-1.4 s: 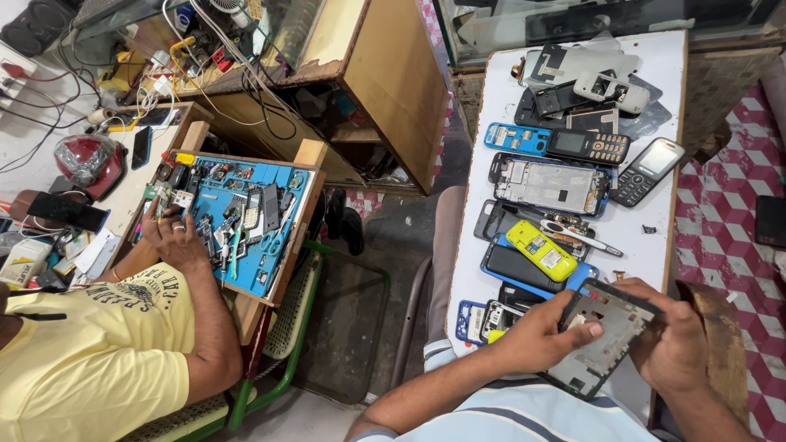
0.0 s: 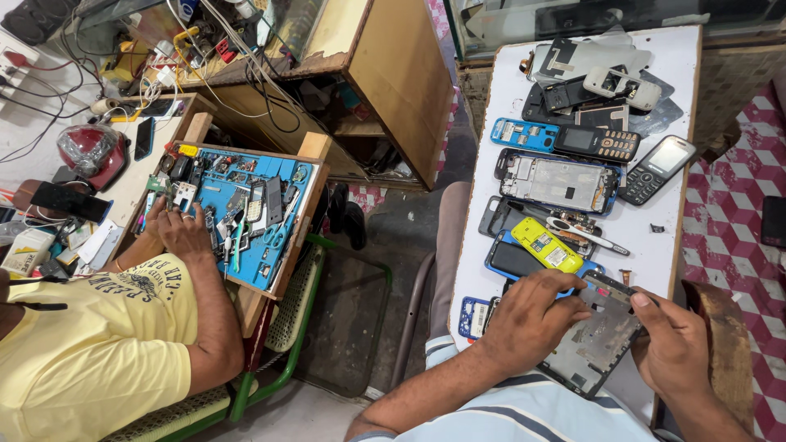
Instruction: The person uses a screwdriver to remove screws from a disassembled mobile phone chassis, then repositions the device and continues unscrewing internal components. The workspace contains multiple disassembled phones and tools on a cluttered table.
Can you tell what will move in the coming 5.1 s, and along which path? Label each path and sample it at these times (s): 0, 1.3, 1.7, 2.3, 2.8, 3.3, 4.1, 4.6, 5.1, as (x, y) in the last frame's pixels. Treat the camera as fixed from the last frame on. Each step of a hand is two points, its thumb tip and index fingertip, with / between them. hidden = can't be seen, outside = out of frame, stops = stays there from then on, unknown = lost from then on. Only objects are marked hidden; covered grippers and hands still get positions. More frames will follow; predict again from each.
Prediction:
black phone chassis with grey metal plate: (596, 335) (601, 331) (593, 329) (576, 336) (579, 341) (574, 342) (584, 346) (585, 345) (599, 334)
left hand: (586, 322)/(577, 308) (440, 241)/(421, 216) (565, 321)/(563, 293) (573, 324)/(568, 319) (574, 331)/(576, 329) (570, 336)/(571, 330) (586, 346)/(584, 335) (573, 335)/(577, 331) (554, 322)/(560, 304)
right hand: (643, 303)/(626, 291) (656, 309)/(638, 326) (642, 312)/(632, 311) (622, 326)/(609, 324) (627, 329)/(608, 325) (620, 325)/(605, 324) (612, 323)/(603, 319) (612, 317)/(606, 316) (650, 313)/(629, 319)

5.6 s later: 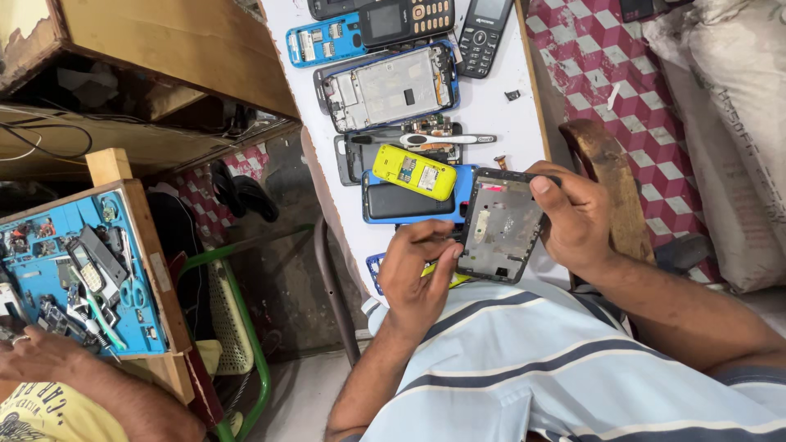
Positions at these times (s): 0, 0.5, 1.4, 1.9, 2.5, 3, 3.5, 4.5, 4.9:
black phone chassis with grey metal plate: (501, 226) (523, 198) (568, 184) (494, 242) (398, 236) (354, 223) (385, 208) (394, 200) (393, 200)
left hand: (451, 241)/(442, 237) (354, 230)/(354, 225) (374, 249)/(368, 242) (460, 267)/(451, 237) (377, 258)/(377, 251) (341, 238)/(341, 234) (367, 214)/(371, 213) (373, 208)/(375, 207) (373, 207)/(375, 206)
right hand: (538, 181)/(528, 202) (576, 158)/(556, 168) (622, 124)/(577, 134) (530, 195)/(507, 197) (531, 122)/(507, 112) (523, 118)/(507, 104) (528, 117)/(514, 114) (519, 127)/(505, 115) (518, 127)/(509, 116)

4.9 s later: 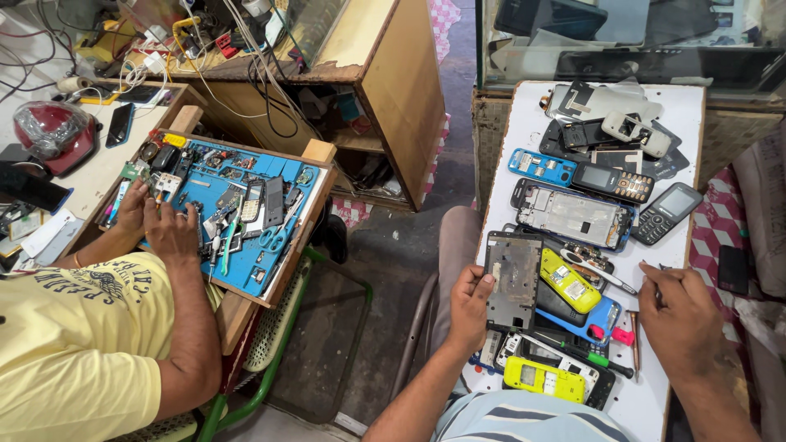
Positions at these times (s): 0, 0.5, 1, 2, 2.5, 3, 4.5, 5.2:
black phone chassis with grey metal plate: (511, 281) (511, 280) (509, 279) (505, 277) (506, 277) (505, 277) (501, 276) (569, 334)
green and black screwdriver: (591, 356) (591, 356) (591, 356) (591, 356) (591, 356) (562, 340) (604, 372) (579, 362)
small thin metal strip: (658, 295) (654, 274) (647, 278) stops
left hand: (491, 277)/(492, 278) (490, 276)/(491, 279) (490, 275)/(489, 277) (485, 272)/(486, 273) (486, 272)/(486, 274) (485, 271)/(485, 272) (481, 275)/(478, 277) (563, 326)/(579, 308)
right hand: (644, 281)/(642, 270) (649, 282)/(650, 265) (654, 303)/(658, 286) (576, 368)/(565, 346) (569, 363)/(567, 347) (572, 361)/(569, 342) (598, 378)/(607, 362) (574, 370)/(577, 349)

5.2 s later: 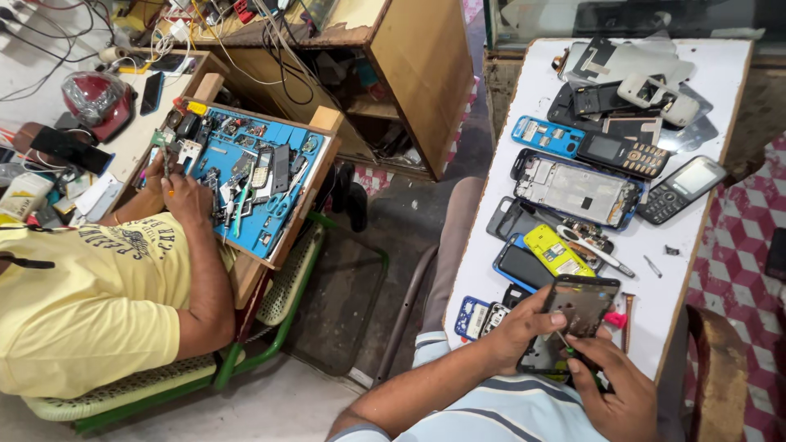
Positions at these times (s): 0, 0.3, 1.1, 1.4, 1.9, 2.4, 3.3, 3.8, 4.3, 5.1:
black phone chassis with grey metal plate: (567, 324) (556, 328) (554, 314) (556, 315) (555, 316) (555, 316) (555, 315) (555, 319) (544, 318) (553, 343)
green and black screwdriver: (575, 354) (584, 351) (591, 357) (591, 356) (592, 354) (592, 352) (592, 350) (593, 351) (578, 355) (615, 371)
left hand: (560, 315)/(585, 298) (540, 293)/(587, 306) (518, 255)/(591, 287) (519, 254)/(590, 287) (519, 254)/(592, 289) (520, 253)/(594, 295) (520, 252)/(594, 289) (519, 260)/(594, 296) (510, 274)/(564, 248) (527, 265)/(563, 290)
right hand: (572, 361)/(577, 340) (575, 358)/(575, 331) (570, 352)/(566, 328) (570, 351)/(568, 326) (571, 351)/(567, 326) (573, 351)/(568, 326) (573, 350)/(567, 326) (574, 351)/(569, 327) (578, 357)/(570, 333) (625, 397)/(604, 354)

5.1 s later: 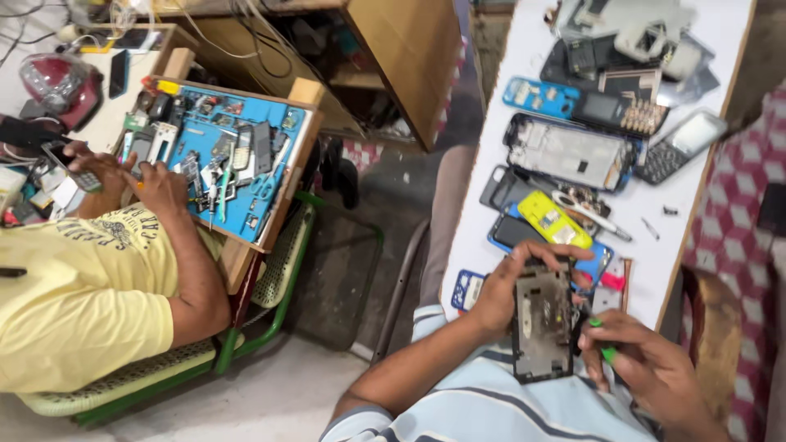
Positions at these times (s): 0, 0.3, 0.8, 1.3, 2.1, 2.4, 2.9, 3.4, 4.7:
black phone chassis with grey metal plate: (543, 323) (537, 328) (545, 312) (541, 322) (550, 337) (558, 341) (550, 346) stops
green and black screwdriver: (604, 344) (689, 358) (625, 262) (592, 277) (645, 300) (662, 311) (649, 314) (649, 310) (638, 306)
left hand: (516, 244)/(553, 268) (516, 250)/(559, 274) (534, 247)/(561, 265) (531, 257)/(573, 249) (568, 259)/(620, 273) (583, 267)/(636, 284) (577, 267)/(634, 285) stops
right hand: (614, 372)/(594, 330) (697, 393)/(648, 329) (616, 283)/(627, 245) (582, 282)/(638, 261) (616, 301)/(705, 303) (634, 311)/(731, 317) (627, 310)/(730, 311) (627, 306)/(714, 306) (619, 306)/(711, 301)

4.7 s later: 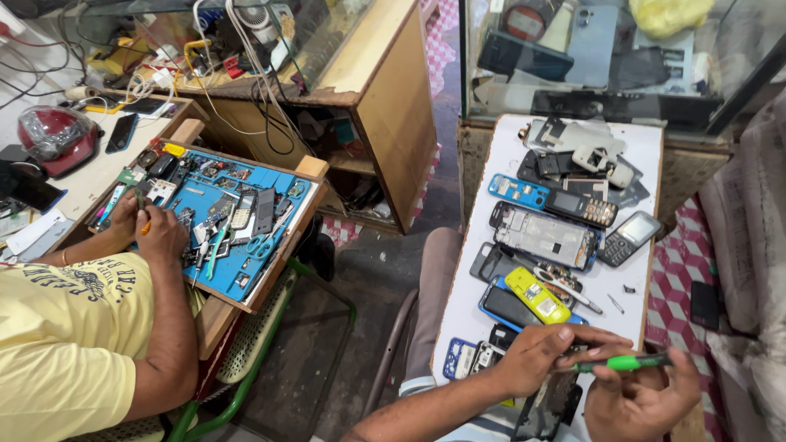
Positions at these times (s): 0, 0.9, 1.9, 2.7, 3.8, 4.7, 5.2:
black phone chassis with grey metal plate: (549, 399) (548, 390) (554, 370) stops
green and black screwdriver: (618, 363) (616, 361) (600, 358) (619, 351) (593, 357) stops
left hand: (567, 326)/(610, 344) (556, 321)/(599, 335) (538, 313)/(582, 340) (534, 313)/(575, 328) (525, 310)/(567, 331) stops
right hand: (602, 363)/(677, 356) (595, 368)/(658, 358) (584, 368)/(646, 345) (594, 364)/(654, 345) (584, 364)/(640, 346) stops

